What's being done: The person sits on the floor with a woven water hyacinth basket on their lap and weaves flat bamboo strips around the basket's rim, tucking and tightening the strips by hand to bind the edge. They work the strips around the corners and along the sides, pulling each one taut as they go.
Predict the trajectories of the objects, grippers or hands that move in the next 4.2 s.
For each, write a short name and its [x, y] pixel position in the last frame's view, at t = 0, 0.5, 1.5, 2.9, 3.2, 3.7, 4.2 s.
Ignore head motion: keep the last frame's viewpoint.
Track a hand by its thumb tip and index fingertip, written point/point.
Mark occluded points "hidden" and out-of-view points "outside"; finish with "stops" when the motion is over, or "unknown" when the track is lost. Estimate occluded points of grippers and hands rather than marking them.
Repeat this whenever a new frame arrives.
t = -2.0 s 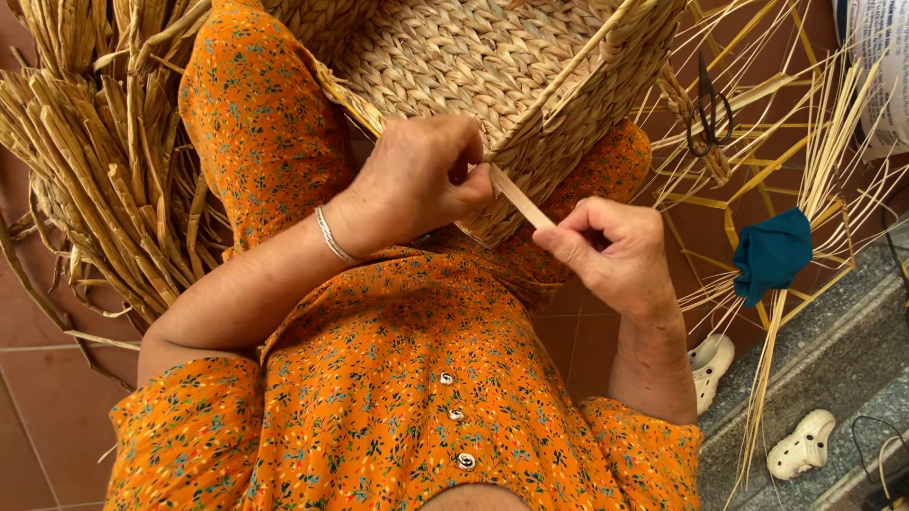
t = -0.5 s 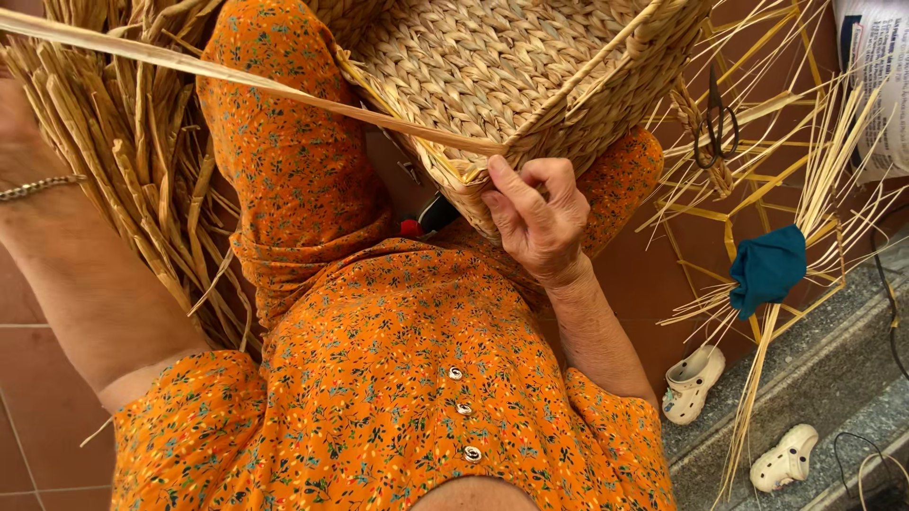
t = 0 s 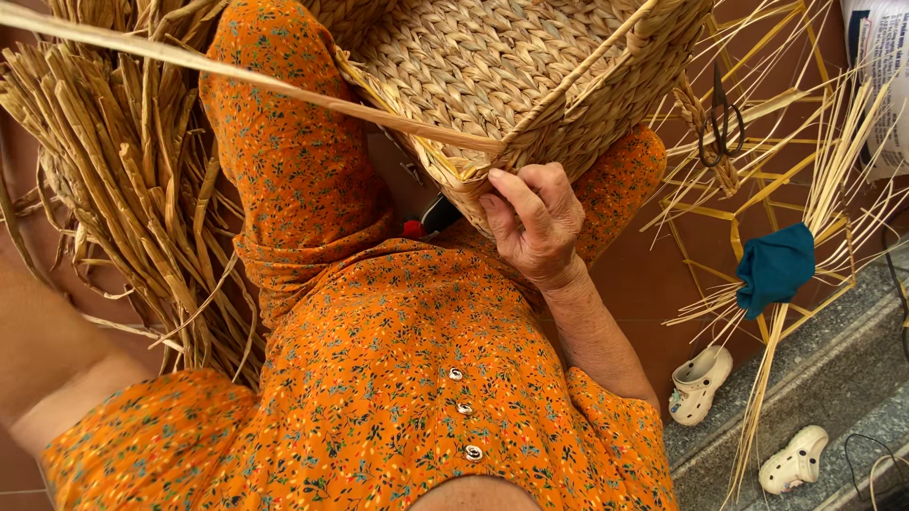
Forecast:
woven water hyacinth basket: [511, 78] [514, 72] [511, 63] [494, 10] [495, 37] [503, 68] [501, 66]
long flat pale weaving strip: hidden [178, 106] [206, 166] outside outside [262, 81] [384, 104]
right hand: [480, 192]/[497, 172] [484, 191]/[493, 167] [471, 194]/[494, 173] [488, 173]/[496, 175] [507, 208]/[514, 214] [520, 206]/[513, 211] [634, 351]/[644, 371]

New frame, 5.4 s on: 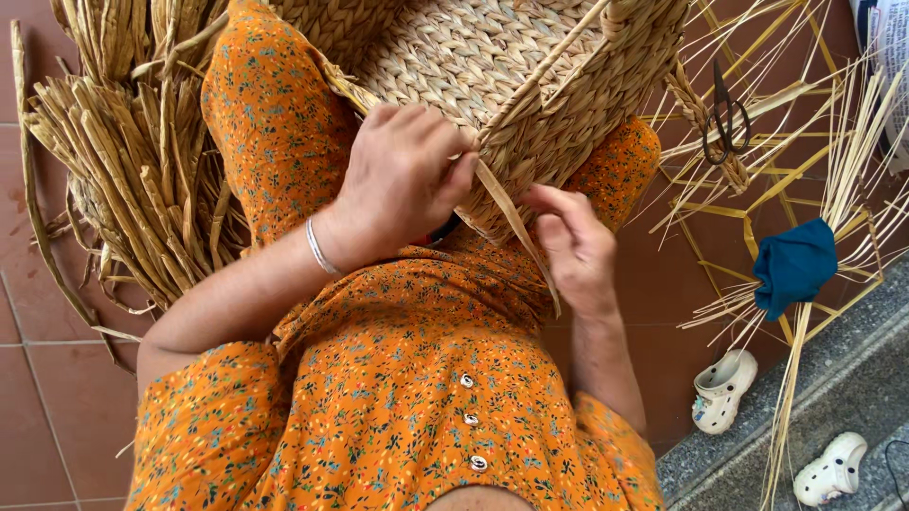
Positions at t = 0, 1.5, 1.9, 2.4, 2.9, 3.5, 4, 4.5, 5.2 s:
woven water hyacinth basket: [490, 78] [484, 71] [478, 66] stops
long flat pale weaving strip: [518, 227] [315, 166] [259, 87] [232, 92] [193, 99] [223, 158] [282, 115] [360, 76] [414, 27]
left hand: [472, 154]/[459, 152] [259, 74]/[298, 87] outside/[34, 32] unknown
right hand: [552, 221]/[547, 204] [474, 146]/[479, 132] [465, 188]/[475, 162] [443, 191]/[455, 171] [445, 197]/[478, 165] [456, 196]/[474, 157] [461, 196]/[477, 152] [477, 177]/[484, 149] [488, 167]/[492, 167]

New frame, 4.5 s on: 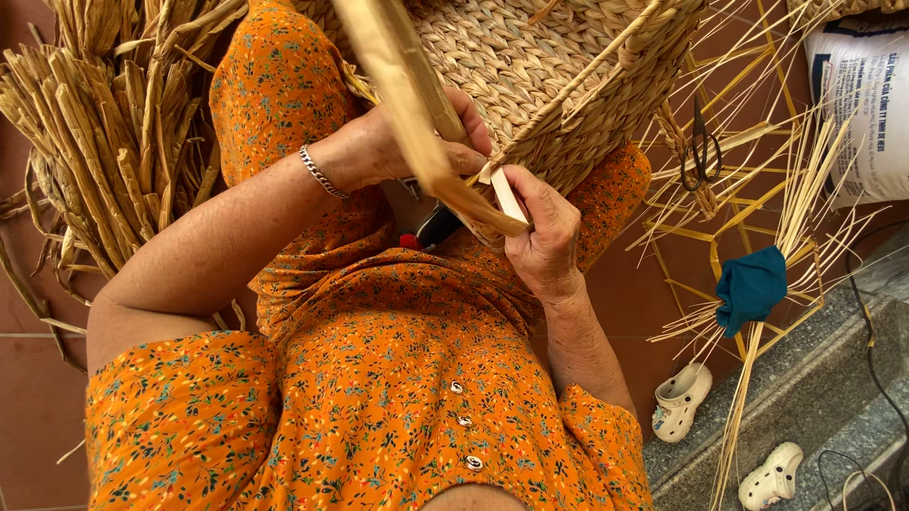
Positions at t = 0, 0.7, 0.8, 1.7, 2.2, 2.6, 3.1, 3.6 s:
woven water hyacinth basket: [511, 82] [511, 85] [513, 86] [498, 76] [489, 22] [510, 20] [506, 37] [484, 61]
long flat pale weaving strip: [391, 85] [451, 45] [444, 87] [535, 283] [516, 247] [470, 194] [466, 209] [442, 229]
left hand: [483, 166]/[482, 149] [486, 157]/[487, 140] [487, 160]/[485, 147] [462, 162]/[465, 150] [490, 146]/[465, 134] [465, 150]/[458, 145] [466, 158]/[456, 165] [459, 197]/[455, 145]
right hand: [495, 192]/[506, 167] [505, 184]/[510, 184] [523, 194]/[520, 194] [593, 394]/[608, 402] [551, 245]/[550, 235] [466, 214]/[473, 219] [455, 236]/[481, 258] [415, 321]/[445, 307]

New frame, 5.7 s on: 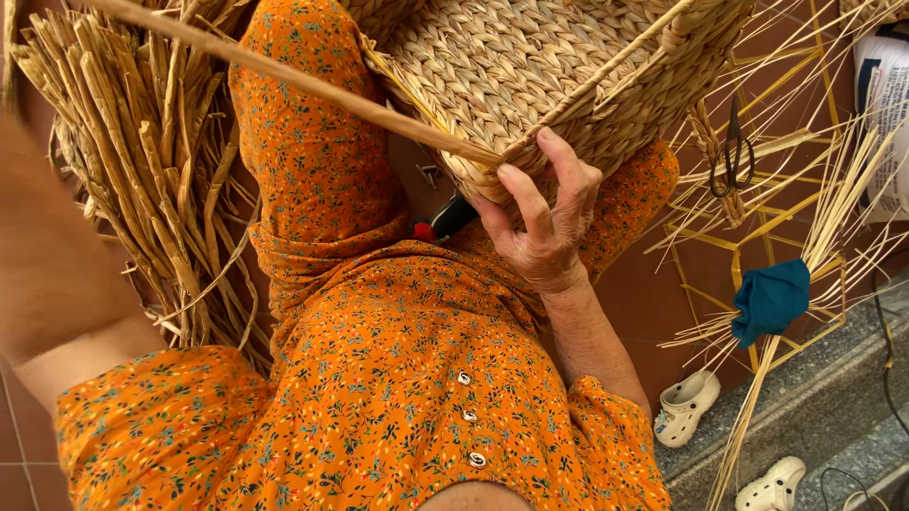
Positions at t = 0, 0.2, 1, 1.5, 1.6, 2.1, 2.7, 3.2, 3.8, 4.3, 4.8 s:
woven water hyacinth basket: [537, 74] [538, 78] [537, 71] [538, 73] [537, 78] [536, 81] [524, 84] [523, 79] [526, 78] [529, 71] [526, 27]
long flat pale weaving strip: hidden [213, 99] [246, 121] [320, 86] [262, 113] [294, 97] [568, 259] [539, 270] [500, 226] [403, 260] [449, 184]
right hand: [475, 189]/[508, 171] [475, 188]/[506, 170] [474, 194]/[505, 175] [489, 197]/[515, 176] [504, 187]/[519, 174] [532, 177]/[540, 183] [647, 388]/[662, 392] [615, 291]/[615, 283] [492, 250]/[517, 271] [459, 264]/[482, 240] [512, 164]/[607, 106]

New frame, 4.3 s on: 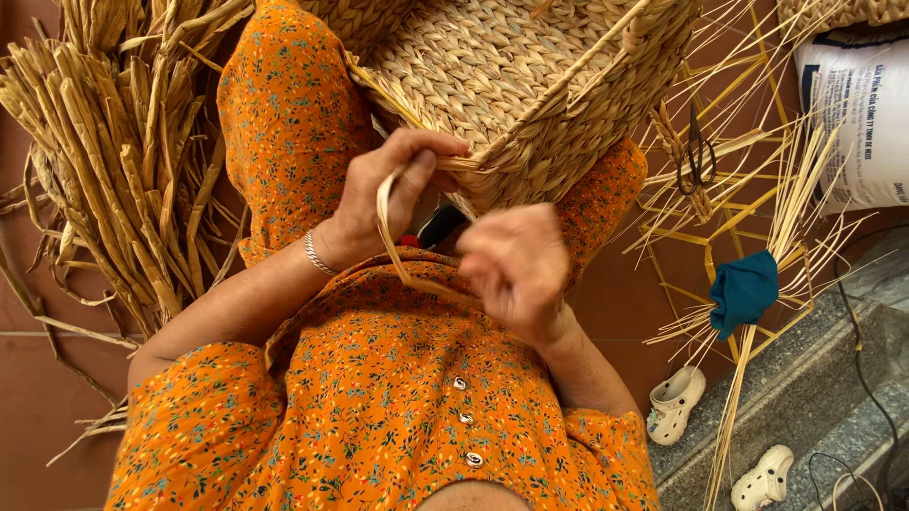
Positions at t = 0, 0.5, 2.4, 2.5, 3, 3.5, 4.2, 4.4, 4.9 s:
woven water hyacinth basket: [504, 78] [498, 40] [516, 54] [521, 53] [526, 48] [513, 37] [511, 43] [510, 49] [519, 55]
long flat pale weaving strip: [395, 263] [435, 188] outside outside outside outside outside outside outside
left hand: [439, 155]/[458, 134] [428, 81]/[442, 81] outside outside outside outside unknown
right hand: [450, 261]/[471, 237] [493, 167]/[577, 109] outside [663, 8]/outside outside outside outside outside outside

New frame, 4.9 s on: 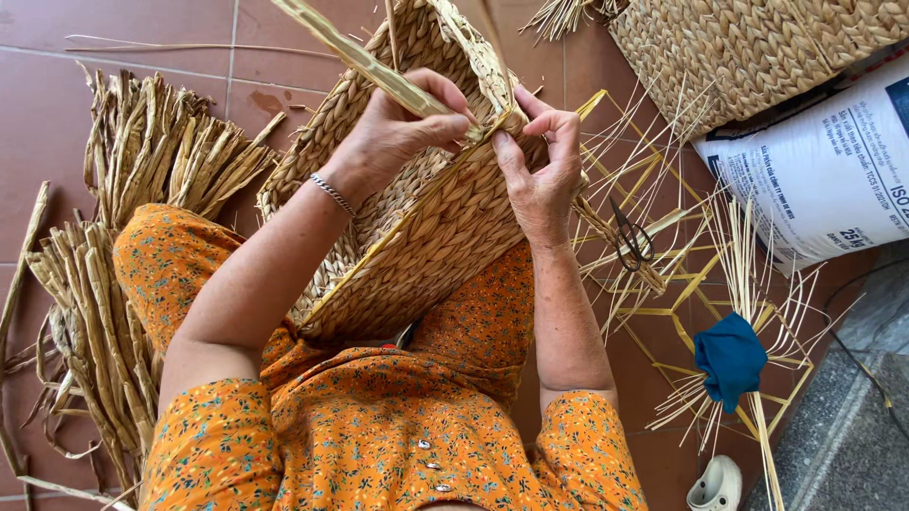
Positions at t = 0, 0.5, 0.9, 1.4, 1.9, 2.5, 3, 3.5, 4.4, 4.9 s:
long flat pale weaving strip: [362, 61] [422, 63] [412, 61] [498, 143] [533, 239] [537, 252] [516, 169] [563, 144] hidden hidden
left hand: [455, 104]/[452, 96] [486, 130]/[480, 109] [487, 124]/[482, 106] [490, 147]/[493, 89] [484, 144]/[490, 111] [488, 134]/[492, 114] [491, 138]/[488, 125] [501, 139]/[506, 100] unknown
right hand: [501, 133]/[530, 128] [494, 137]/[510, 131] [489, 141]/[504, 130] [550, 222]/[562, 231] [601, 365]/[605, 364] [601, 361]/[613, 334] [531, 190]/[527, 210] [598, 153]/[558, 170] [511, 130]/[517, 115] [513, 145]/[524, 116]

